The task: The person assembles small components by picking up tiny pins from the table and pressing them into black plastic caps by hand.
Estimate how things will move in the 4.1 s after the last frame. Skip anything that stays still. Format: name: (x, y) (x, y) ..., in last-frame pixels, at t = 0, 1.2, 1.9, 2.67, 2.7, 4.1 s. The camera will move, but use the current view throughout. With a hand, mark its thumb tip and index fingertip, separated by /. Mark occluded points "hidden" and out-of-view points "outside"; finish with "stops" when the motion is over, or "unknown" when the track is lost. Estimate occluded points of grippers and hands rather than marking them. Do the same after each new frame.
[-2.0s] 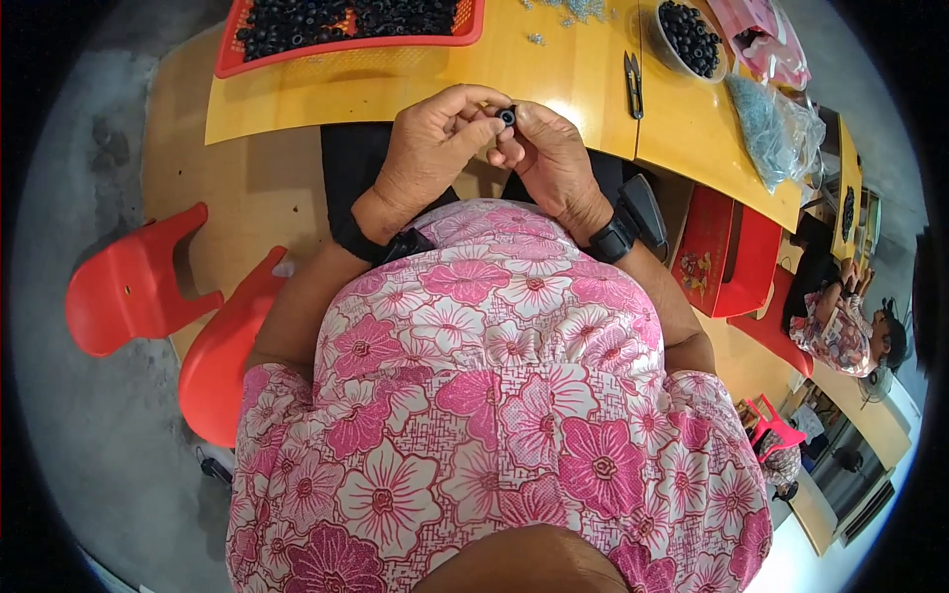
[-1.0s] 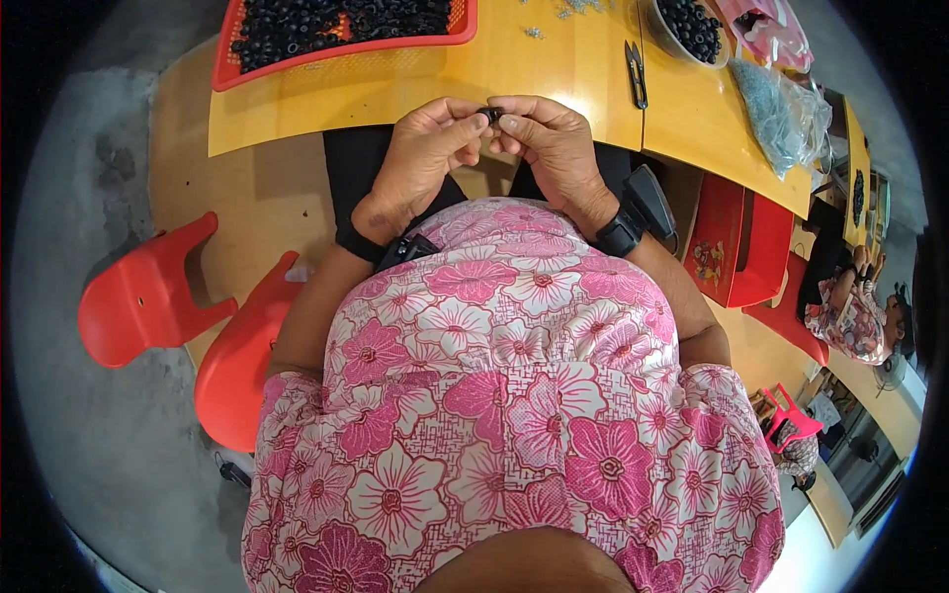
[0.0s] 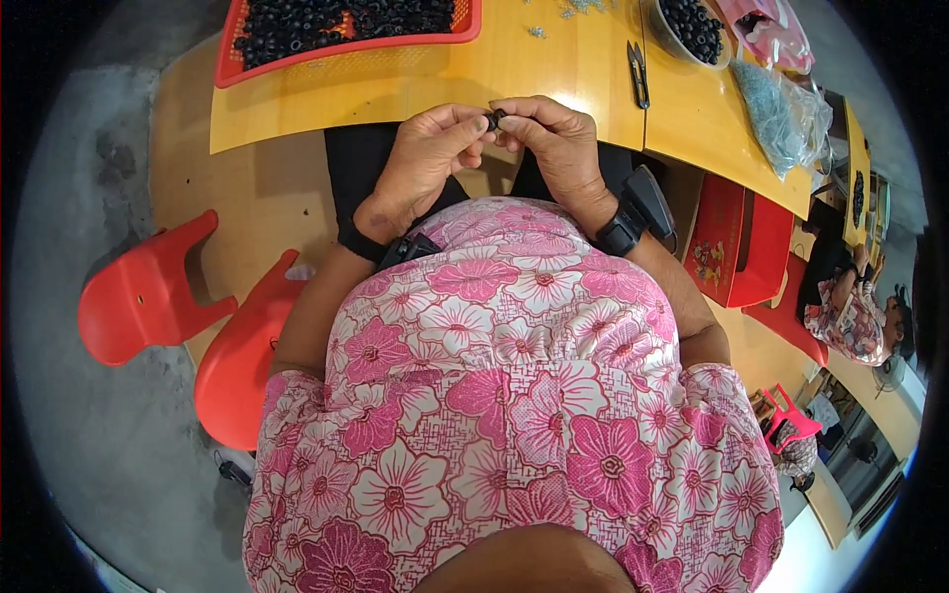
left hand: (477, 121)/(487, 122) (479, 123)/(486, 119) (482, 126)/(488, 108) (502, 132)/(503, 97) (502, 132)/(504, 98) (496, 128)/(500, 94)

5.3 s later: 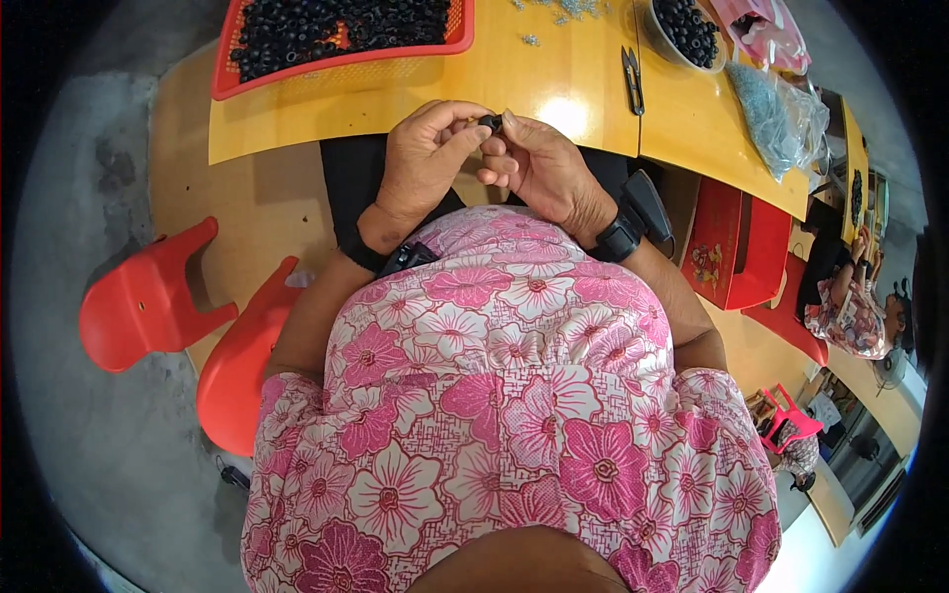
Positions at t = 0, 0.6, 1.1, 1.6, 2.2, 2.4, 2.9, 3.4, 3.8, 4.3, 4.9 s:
right hand: (513, 112)/(487, 133) (500, 118)/(489, 114) (500, 122)/(494, 113) (501, 121)/(495, 112) (504, 122)/(498, 109) (505, 121)/(500, 112) (506, 124)/(500, 115) (507, 128)/(501, 116) (504, 130)/(499, 120) (505, 121)/(496, 122) (507, 120)/(485, 138)

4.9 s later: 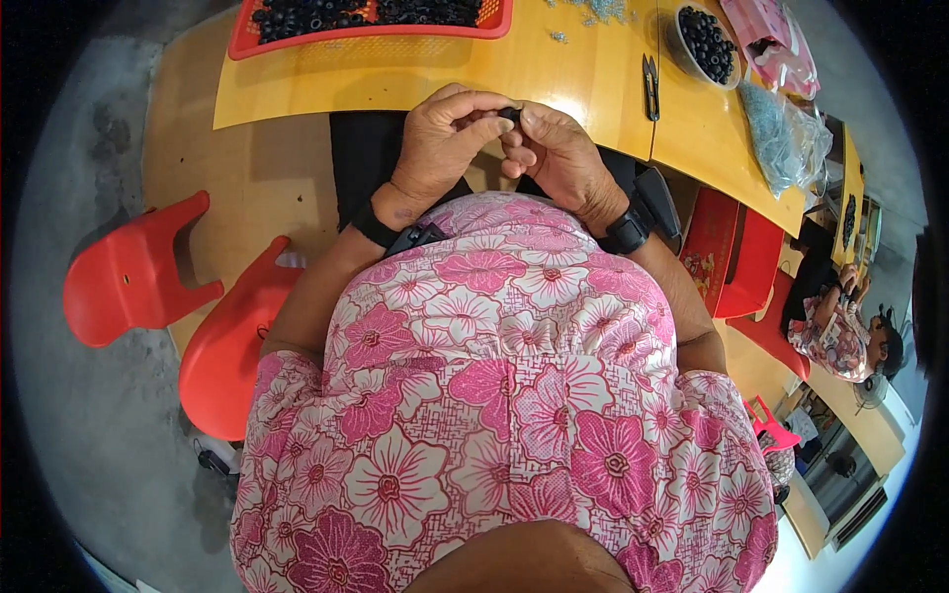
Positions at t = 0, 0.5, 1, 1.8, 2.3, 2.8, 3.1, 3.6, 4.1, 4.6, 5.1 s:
left hand: (498, 126)/(504, 104) (519, 130)/(521, 98) (519, 128)/(523, 108) (502, 123)/(510, 103) (509, 123)/(518, 109) (504, 118)/(517, 105) (504, 116)/(512, 101) (497, 122)/(506, 109) (497, 125)/(502, 115) (497, 127)/(502, 121) (498, 123)/(505, 108)
right hand: (532, 110)/(508, 125) (523, 117)/(497, 123) (515, 126)/(495, 124) (541, 107)/(517, 125) (514, 125)/(490, 128) (535, 104)/(517, 126) (539, 102)/(518, 124) (534, 111)/(518, 131) (530, 117)/(511, 130) (523, 119)/(510, 111) (533, 112)/(505, 121)

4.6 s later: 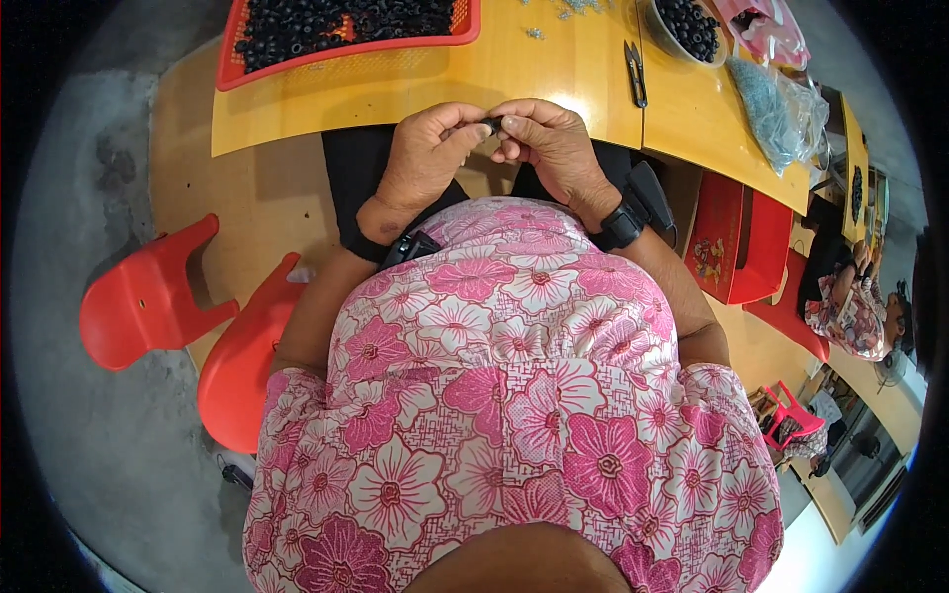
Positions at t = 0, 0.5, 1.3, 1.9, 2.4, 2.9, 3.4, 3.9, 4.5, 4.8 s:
left hand: (481, 131)/(486, 125) (481, 127)/(487, 111) (503, 128)/(505, 95) (499, 126)/(505, 102) (482, 125)/(495, 105) (484, 129)/(495, 107) (508, 141)/(498, 118) (489, 130)/(494, 101) (488, 129)/(486, 117) (486, 126)/(489, 125)
right hand: (506, 120)/(493, 114) (513, 113)/(488, 124) (499, 124)/(485, 120) (500, 125)/(488, 112) (490, 135)/(484, 108) (489, 138)/(485, 115) (493, 140)/(486, 115) (505, 109)/(485, 120) stops

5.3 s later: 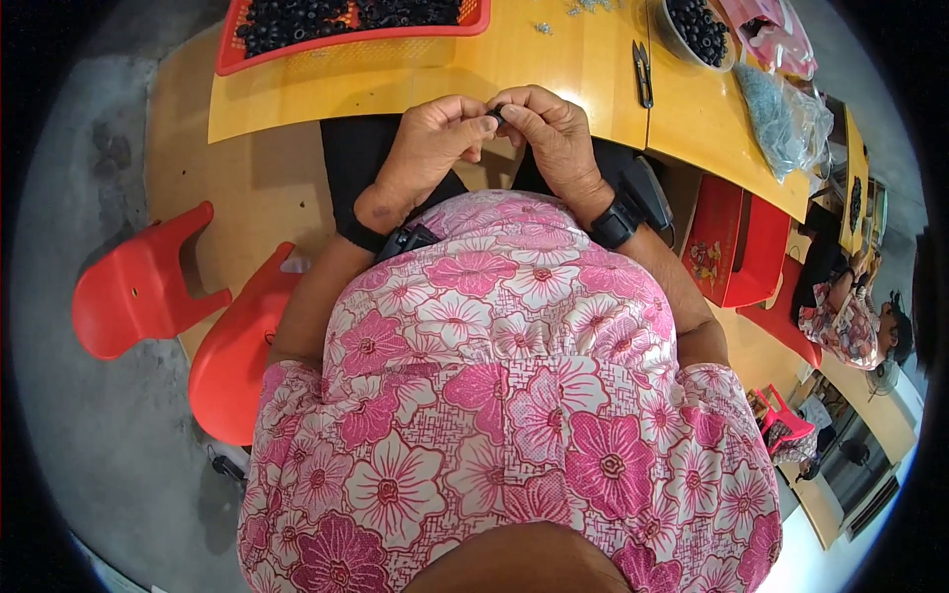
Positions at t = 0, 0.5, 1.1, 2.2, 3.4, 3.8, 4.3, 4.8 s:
black plastic cap: (497, 113) (499, 111) (495, 116) (492, 115) (521, 87) (717, 28) hidden hidden
left hand: (492, 121)/(492, 127) (494, 119)/(492, 125) (489, 125)/(487, 129) (483, 125)/(485, 111) (490, 116)/(496, 87) (489, 127)/(502, 111) (478, 125)/(489, 108) (450, 106)/(464, 90)
right hand: (509, 110)/(496, 109) (510, 108)/(499, 104) (504, 116)/(495, 109) (512, 106)/(488, 127) (527, 97)/(517, 93) (705, 28)/(714, 32) (682, 15)/(680, 9) outside

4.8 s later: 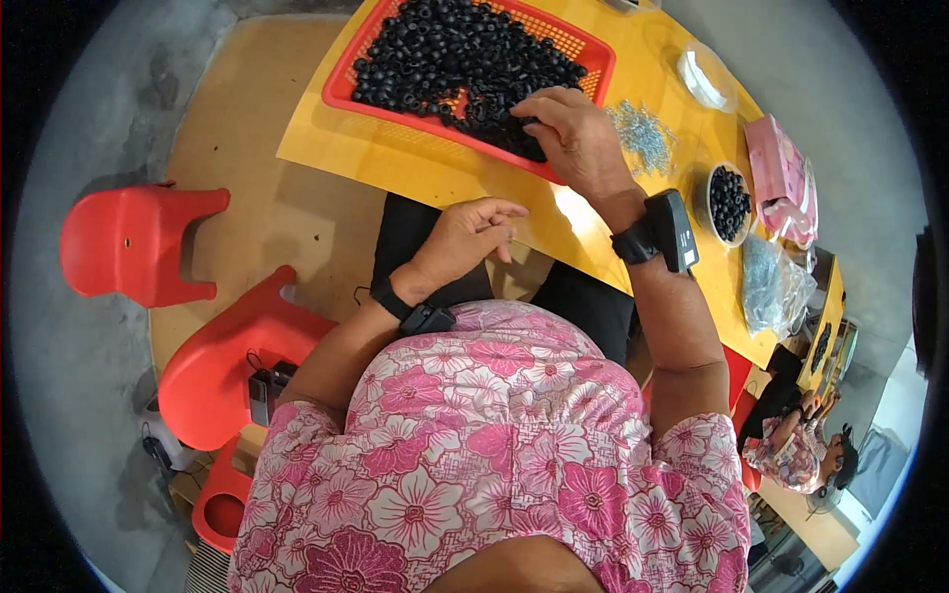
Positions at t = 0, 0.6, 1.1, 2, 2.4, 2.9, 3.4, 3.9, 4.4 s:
black plastic cap: hidden hidden (445, 111) (553, 219) (542, 226) (549, 216) stops
left hand: (510, 229)/(524, 216) (512, 233)/(527, 226) (510, 227)/(524, 218) (533, 238)/(534, 209) (532, 238)/(536, 215) (543, 224)/(546, 209) (544, 224)/(548, 220) stops
right hand: (538, 128)/(524, 110) (451, 116)/(442, 102) (455, 114)/(445, 102) (562, 230)/(561, 208) (552, 236)/(553, 219) (560, 230)/(563, 225) (628, 188)/(634, 180) stops

